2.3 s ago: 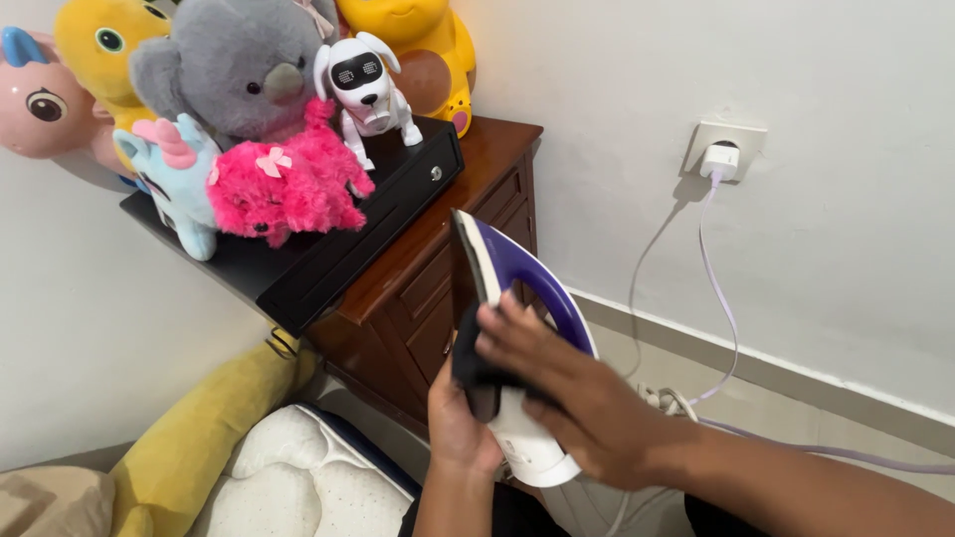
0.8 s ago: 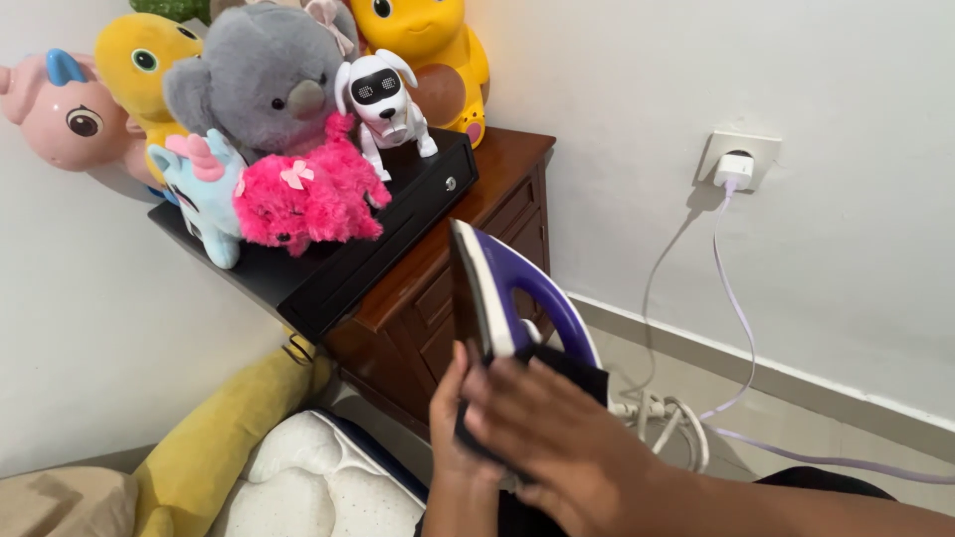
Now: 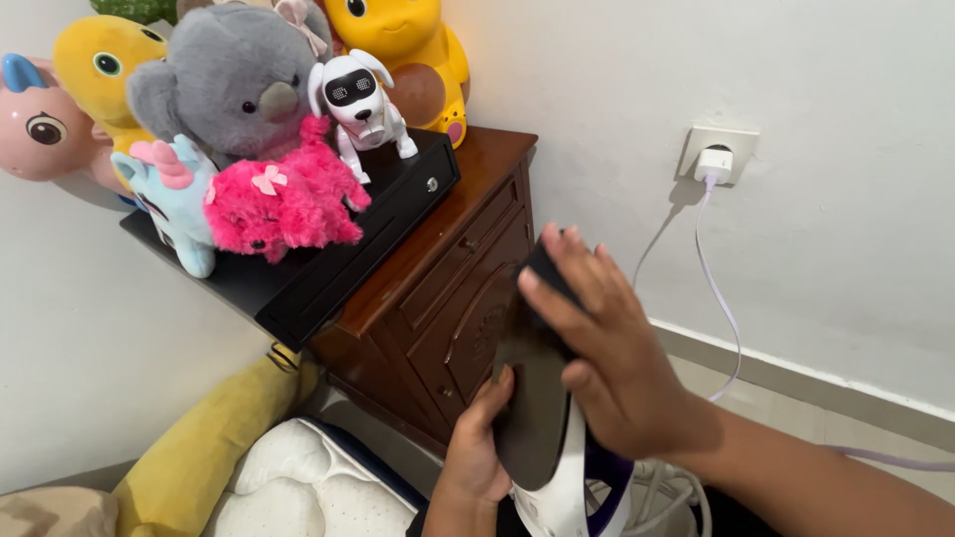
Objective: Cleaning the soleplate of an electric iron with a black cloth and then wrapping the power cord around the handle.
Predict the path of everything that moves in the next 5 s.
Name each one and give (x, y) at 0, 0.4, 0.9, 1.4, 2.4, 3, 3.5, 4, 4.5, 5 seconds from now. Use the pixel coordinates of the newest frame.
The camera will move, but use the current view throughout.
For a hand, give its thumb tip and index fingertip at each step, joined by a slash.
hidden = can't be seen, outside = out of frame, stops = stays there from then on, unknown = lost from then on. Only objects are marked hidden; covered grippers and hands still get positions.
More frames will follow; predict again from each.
purple and white electric iron: (555, 410) (546, 382) (484, 363) (468, 355) (457, 344) (460, 335) (496, 342) (558, 322) (576, 376) (549, 341)
black cloth: (549, 274) (594, 371) (550, 383) (570, 309) (536, 367) (509, 408) (594, 379) (509, 358) (574, 294) (516, 357)
white power cord of the iron: (664, 495) (653, 480) (608, 479) (607, 448) (562, 487) (556, 487) (552, 487) (582, 498) (551, 507) (554, 495)
left hand: (497, 374)/(531, 358) (492, 369)/(529, 362) (423, 361)/(470, 340) (405, 357)/(454, 338) (381, 369)/(463, 300) (397, 374)/(465, 328) (429, 356)/(495, 319) (494, 370)/(524, 332) (504, 353)/(542, 329) (454, 359)/(503, 328)
right hand: (563, 381)/(517, 293) (579, 284)/(548, 259) (529, 337)/(518, 293) (581, 292)/(589, 305) (555, 396)/(525, 343) (526, 456)/(488, 422) (602, 357)/(575, 347) (499, 449)/(453, 387) (546, 305)/(528, 239) (498, 411)/(460, 353)

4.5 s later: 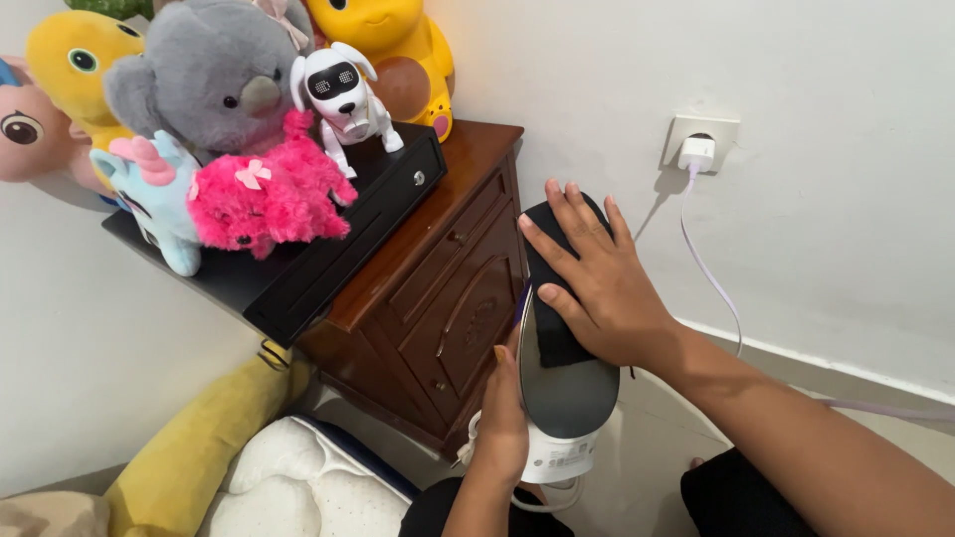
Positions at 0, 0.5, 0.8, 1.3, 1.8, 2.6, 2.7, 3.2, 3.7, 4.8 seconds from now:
purple and white electric iron: (567, 365) (541, 332) (550, 378) (531, 347) (478, 345) (487, 327) (489, 325) (522, 339) (528, 343) (517, 333)
black cloth: (564, 283) (507, 347) (538, 325) (548, 317) (520, 371) (524, 364) (525, 363) (523, 361) (528, 360) (508, 385)
white power cord of the iron: (543, 495) (547, 484) (541, 499) (573, 479) hidden hidden hidden hidden hidden hidden
left hand: (496, 344)/(534, 321) (446, 351)/(495, 320) (447, 348)/(515, 325) (450, 348)/(519, 326) (403, 356)/(474, 321) (412, 354)/(476, 327) (413, 353)/(480, 330) (440, 351)/(496, 319) (448, 351)/(501, 312) (438, 358)/(495, 350)
right hand: (537, 295)/(518, 229) (489, 401)/(451, 343) (501, 353)/(474, 292) (530, 320)/(550, 223) (519, 386)/(534, 303) (489, 426)/(481, 357) (486, 428)/(478, 357) (483, 402)/(485, 335) (489, 395)/(496, 328) (480, 457)/(457, 404)

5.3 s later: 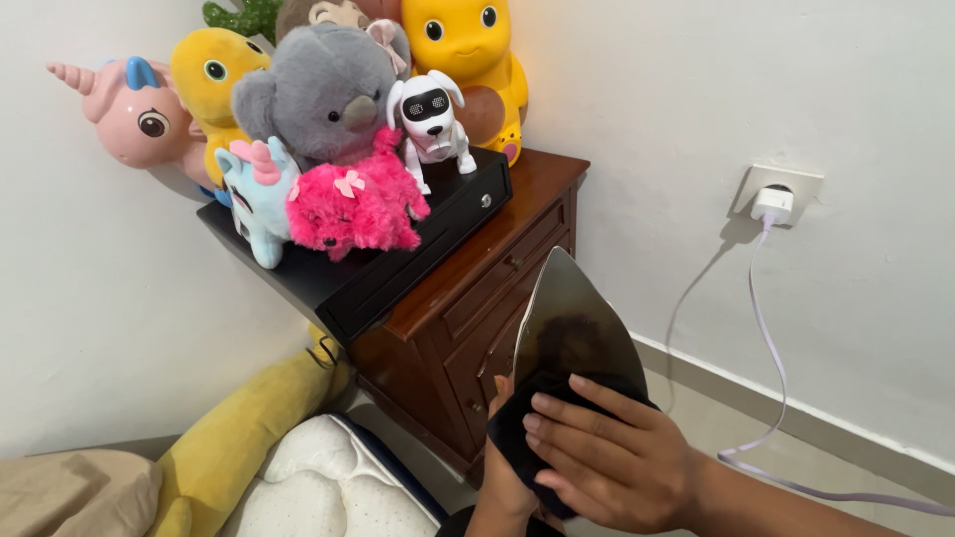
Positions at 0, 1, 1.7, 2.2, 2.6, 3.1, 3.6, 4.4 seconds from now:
purple and white electric iron: (575, 362) (591, 400) (564, 349) (585, 380) (597, 408) (571, 352) (594, 406) (581, 344)
black cloth: (549, 425) (588, 363) (532, 409) (570, 380) (610, 356) (536, 396) (608, 345) (552, 363)
left hand: (494, 378)/(560, 376) (541, 384)/(575, 364) (503, 385)/(540, 349) (520, 393)/(555, 366) (536, 377)/(574, 350) (476, 383)/(544, 359) (515, 385)/(556, 353) (490, 384)/(541, 353)
right hand: (538, 478)/(538, 438) (556, 413)/(566, 312) (531, 460)/(503, 386) (550, 430)/(525, 351) (600, 350)/(607, 269) (537, 455)/(509, 378) (579, 365)/(583, 281) (540, 424)/(533, 347)

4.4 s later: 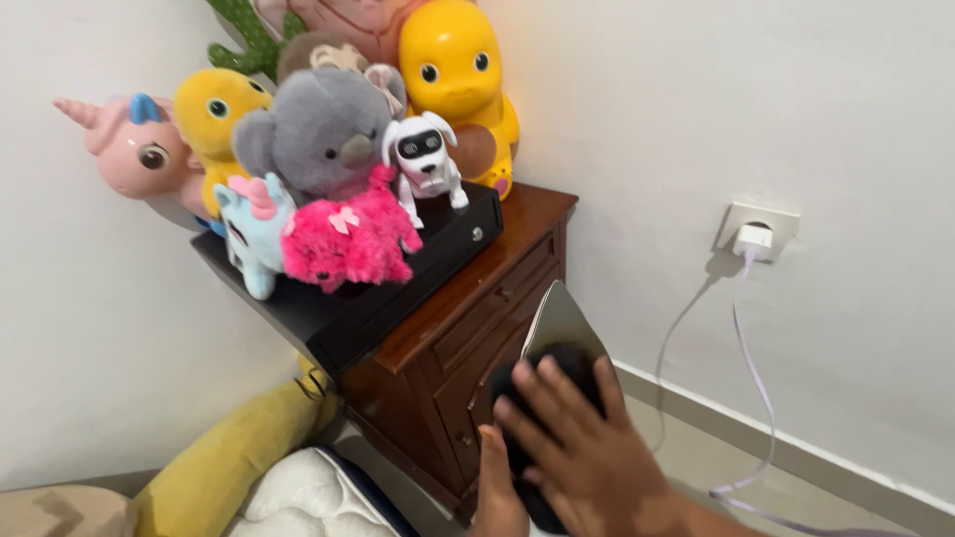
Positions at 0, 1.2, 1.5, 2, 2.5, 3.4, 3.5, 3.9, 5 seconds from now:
purple and white electric iron: (570, 385) (593, 434) (580, 435) (556, 395) (591, 457) (543, 409) (541, 409) (560, 411) (599, 457)
black cloth: (540, 406) (615, 388) (601, 390) (568, 421) (582, 389) (595, 456) (596, 456) (600, 450) (632, 384)
left hand: (480, 427)/(531, 394) (511, 445)/(556, 395) (498, 437)/(548, 391) (456, 436)/(513, 418) (520, 438)/(555, 392) (541, 434)/(537, 408) (525, 435)/(526, 414) (549, 425)/(547, 394) (583, 440)/(576, 402)
right hand: (530, 468)/(520, 390) (615, 366)/(622, 288) (575, 408)/(590, 322) (528, 517)/(500, 440) (550, 431)/(539, 350) (605, 393)/(568, 408) (583, 409)/(567, 396) (578, 415)/(582, 394) (604, 428)/(586, 365)

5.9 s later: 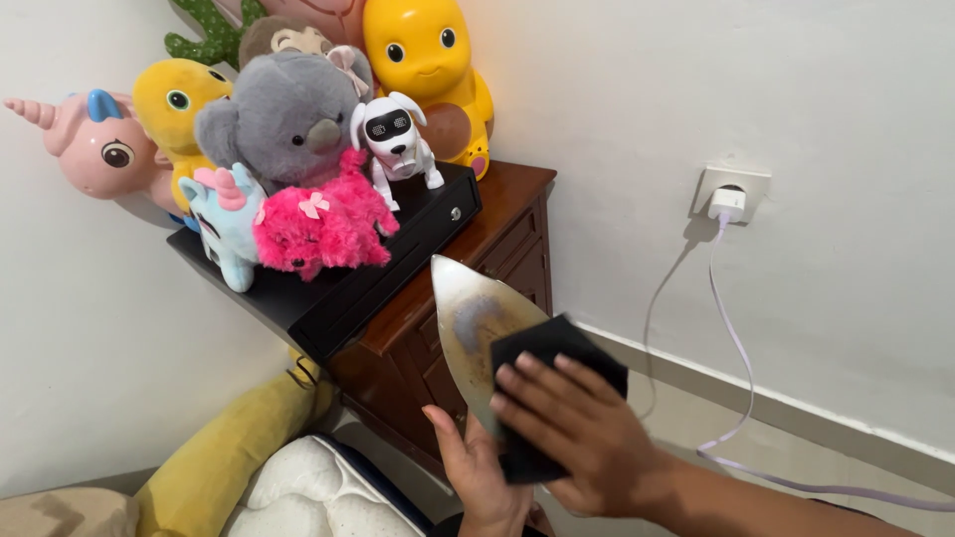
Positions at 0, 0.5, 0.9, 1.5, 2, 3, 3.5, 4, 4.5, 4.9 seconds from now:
purple and white electric iron: (500, 358) (488, 355) (492, 348) (484, 357) (465, 370) (541, 388) (538, 402) (541, 380) (521, 379) (503, 384)
black cloth: (555, 385) (555, 380) (539, 398) (554, 413) (558, 415) (626, 483) (610, 431) (603, 409) (605, 413) (648, 347)
white power cord of the iron: hidden hidden hidden hidden hidden hidden hidden (652, 503) (638, 505) (628, 501)
left hand: (424, 408)/(512, 365) (417, 409)/(498, 354) (421, 408)/(487, 351) (412, 409)/(496, 362) (424, 395)/(469, 358) (485, 398)/(522, 370) (468, 374)/(529, 353) (481, 369)/(507, 350) (536, 388)/(515, 358) (500, 387)/(496, 372)
right hand: (526, 472)/(494, 414) (527, 455)/(511, 383) (525, 479)/(497, 431) (537, 506)/(526, 457) (540, 439)/(538, 348) (598, 350)/(538, 360) (578, 321)/(547, 353) (587, 303)/(571, 357) (583, 302)/(567, 347) (607, 284)/(612, 285)

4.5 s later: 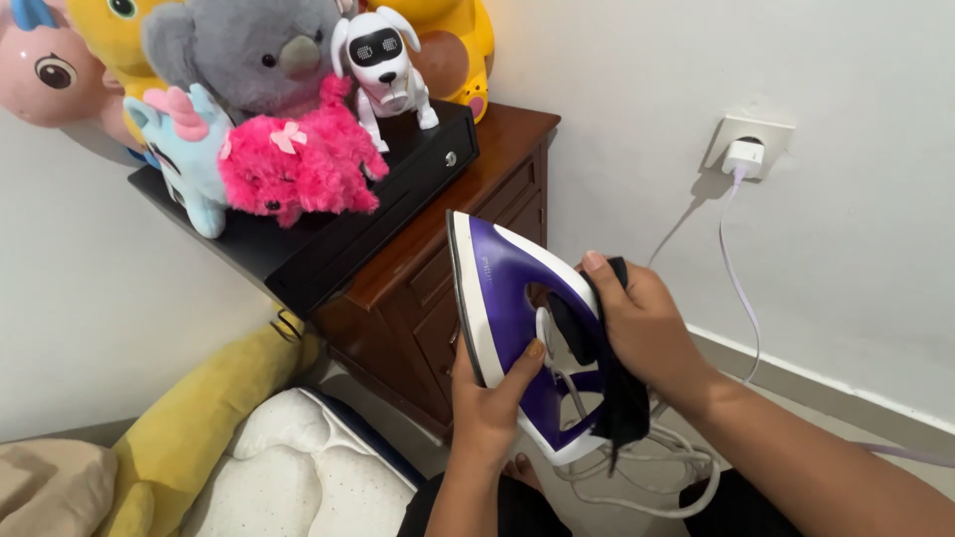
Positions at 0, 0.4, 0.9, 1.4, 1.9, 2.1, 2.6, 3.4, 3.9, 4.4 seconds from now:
purple and white electric iron: (525, 337) (504, 342) (465, 337) (462, 334) (451, 334) (449, 333) (470, 332) (473, 332) (496, 333) (497, 330)
black cloth: (615, 373) (661, 305) (684, 384) (674, 413) (706, 401) (721, 393) (732, 400) (641, 446) (634, 426) (686, 397)
white power cord of the iron: (645, 465) (633, 461) (631, 415) (619, 406) (615, 363) (620, 349) (633, 377) (608, 352) (608, 328) (624, 342)
left hand: (541, 347)/(517, 315) (501, 346)/(496, 330) (450, 339)/(462, 317) (458, 345)/(458, 321) (461, 349)/(456, 325) (461, 349)/(449, 325) (483, 350)/(469, 330) (478, 335)/(432, 335) (480, 332)/(477, 334) (461, 334)/(493, 326)
right hand: (596, 256)/(575, 305) (622, 238)/(625, 239) (623, 356)/(580, 334) (604, 418)/(573, 354) (649, 432)/(625, 392) (684, 415)/(642, 361) (687, 431)/(635, 362) (597, 384)/(579, 368) (585, 361)/(584, 351) (636, 343)/(624, 342)

